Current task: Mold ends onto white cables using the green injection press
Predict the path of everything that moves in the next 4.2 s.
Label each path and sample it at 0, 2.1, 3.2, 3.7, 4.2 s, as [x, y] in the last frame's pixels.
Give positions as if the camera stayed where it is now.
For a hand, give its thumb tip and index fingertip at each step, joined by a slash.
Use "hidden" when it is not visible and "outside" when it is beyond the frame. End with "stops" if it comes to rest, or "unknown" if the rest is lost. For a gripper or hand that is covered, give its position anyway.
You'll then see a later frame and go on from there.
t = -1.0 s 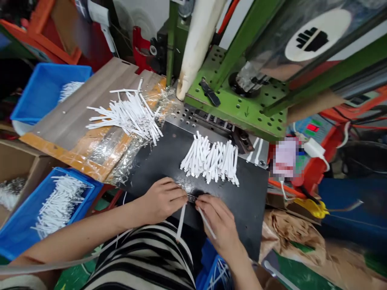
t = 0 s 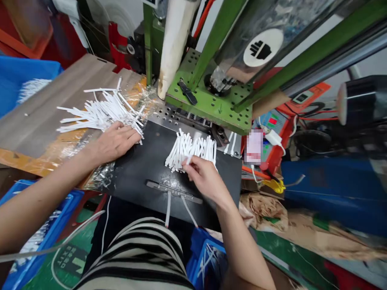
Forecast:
slotted metal jig bar: [174, 192] [174, 192] [189, 133] hidden hidden
slotted metal jig bar: hidden [214, 111] [179, 196] stops
flat white cable: [168, 209] [168, 209] hidden hidden [205, 115]
flat white cable: [189, 160] [168, 203] hidden hidden [195, 111]
flat white cable: hidden [163, 201] [174, 139] [183, 124] [190, 110]
small bunch of molded white cables: hidden [226, 127] [195, 216] stops
small bunch of molded white cables: hidden [204, 121] [170, 209] stops
white plastic runner: hidden [215, 107] [180, 194] stops
left hand: [139, 142]/[136, 143] [191, 108]/[200, 99] [174, 122]/[179, 121] unknown
right hand: [183, 165]/[182, 170] [231, 121]/[226, 109] [212, 146]/[207, 134] unknown

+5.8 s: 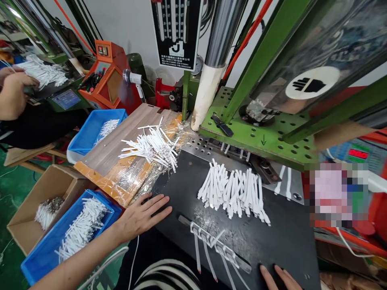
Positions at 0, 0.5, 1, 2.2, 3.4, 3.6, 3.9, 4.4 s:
slotted metal jig bar: [214, 243] [214, 243] [214, 243] [211, 240] [215, 254] stops
loose pile of unmolded white cables: [152, 147] [155, 147] [155, 148] [163, 161] stops
small bunch of molded white cables: [235, 274] [235, 274] [235, 274] [235, 274] [262, 240] [257, 188] hidden hidden
small bunch of molded white cables: [203, 256] [203, 256] [203, 256] [203, 256] [221, 220] [228, 184] hidden hidden
left hand: [155, 213]/[170, 209] [149, 165]/[159, 147] [148, 144]/[153, 130] [181, 221]/[188, 226] [222, 228]/[213, 235] [230, 192]/[219, 201] [193, 189]/[191, 194] [196, 201]/[199, 208]

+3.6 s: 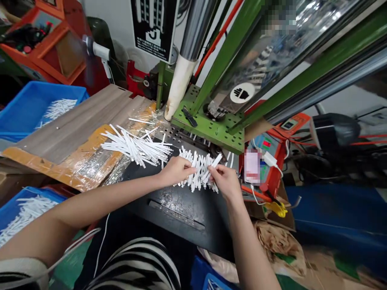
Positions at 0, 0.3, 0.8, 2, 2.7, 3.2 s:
slotted metal jig bar: [177, 215] [177, 215] [177, 215] [178, 210] [173, 208] [173, 208]
flat white cable: hidden hidden hidden [185, 233] [196, 230] [196, 230]
flat white cable: hidden hidden hidden hidden [151, 146] [134, 208]
left hand: [195, 170]/[186, 178] [165, 170]/[163, 175] [168, 176]/[170, 181] [172, 203]/[176, 203] [153, 152]/[152, 151] [152, 195]/[159, 194]
right hand: [207, 166]/[211, 177] [199, 159]/[196, 158] [181, 160]/[178, 162] [185, 221]/[182, 223] [179, 186]/[172, 185] [188, 193]/[181, 193]

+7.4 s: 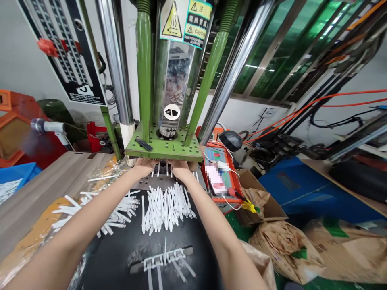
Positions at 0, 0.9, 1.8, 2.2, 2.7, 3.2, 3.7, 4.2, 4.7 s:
slotted metal jig bar: [162, 259] [162, 259] [162, 259] [162, 259] [162, 259] [165, 260] [164, 255] [142, 258] [142, 258]
white plastic runner: [164, 255] [164, 255] [164, 255] [164, 255] [164, 255] [159, 238] hidden hidden hidden
right hand: [172, 164]/[166, 158] outside/[197, 260] outside/[196, 261] [222, 200]/[220, 191] [192, 253]/[185, 239] [172, 211]/[165, 213] [247, 259]/[244, 247] [176, 223]/[180, 233] [154, 201]/[151, 202]

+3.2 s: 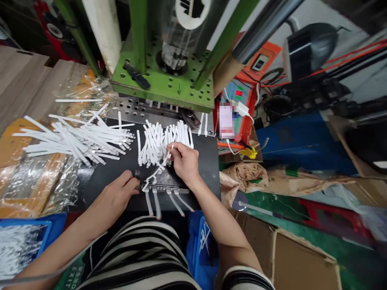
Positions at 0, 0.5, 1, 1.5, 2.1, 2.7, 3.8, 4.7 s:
slotted metal jig bar: [164, 189] [164, 188] [137, 202] [137, 202] [137, 202] [155, 191] [149, 191] [159, 190]
flat white cable: hidden hidden hidden hidden [27, 174] [151, 188] [153, 206] [153, 206]
flat white cable: hidden hidden hidden hidden [139, 153] [171, 204] [174, 206] [174, 206]
flat white cable: hidden hidden hidden hidden hidden hidden [159, 169] [184, 208]
left hand: [133, 186]/[141, 186] [137, 193]/[144, 181] [167, 164]/[156, 175] [116, 141]/[121, 144] [73, 148]/[65, 130] [153, 191]/[155, 191] [88, 140]/[87, 137] [142, 196]/[146, 195]
right hand: [175, 148]/[166, 150] [237, 189]/[237, 181] [179, 161]/[182, 170] [153, 136]/[149, 136] [157, 162]/[151, 163] [167, 198]/[161, 197] [164, 173]/[160, 175] [176, 191]/[170, 193]

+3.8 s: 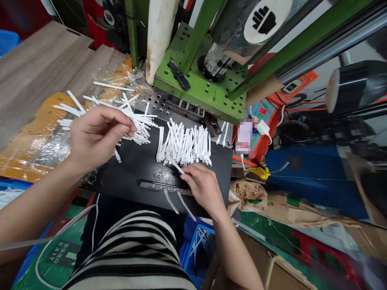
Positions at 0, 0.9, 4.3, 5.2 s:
slotted metal jig bar: [164, 187] [173, 188] hidden hidden
flat white cable: [171, 201] [171, 201] [198, 104] [199, 102]
flat white cable: [187, 207] [187, 207] [203, 108] [205, 104]
flat white cable: [177, 168] [195, 212] [188, 98] [190, 95]
left hand: [128, 126]/[128, 124] [156, 190]/[162, 190] [184, 87]/[199, 85] [101, 189]/[130, 176]
right hand: [181, 173]/[177, 174] [188, 193]/[183, 194] [211, 100]/[202, 91] [215, 211]/[208, 191]

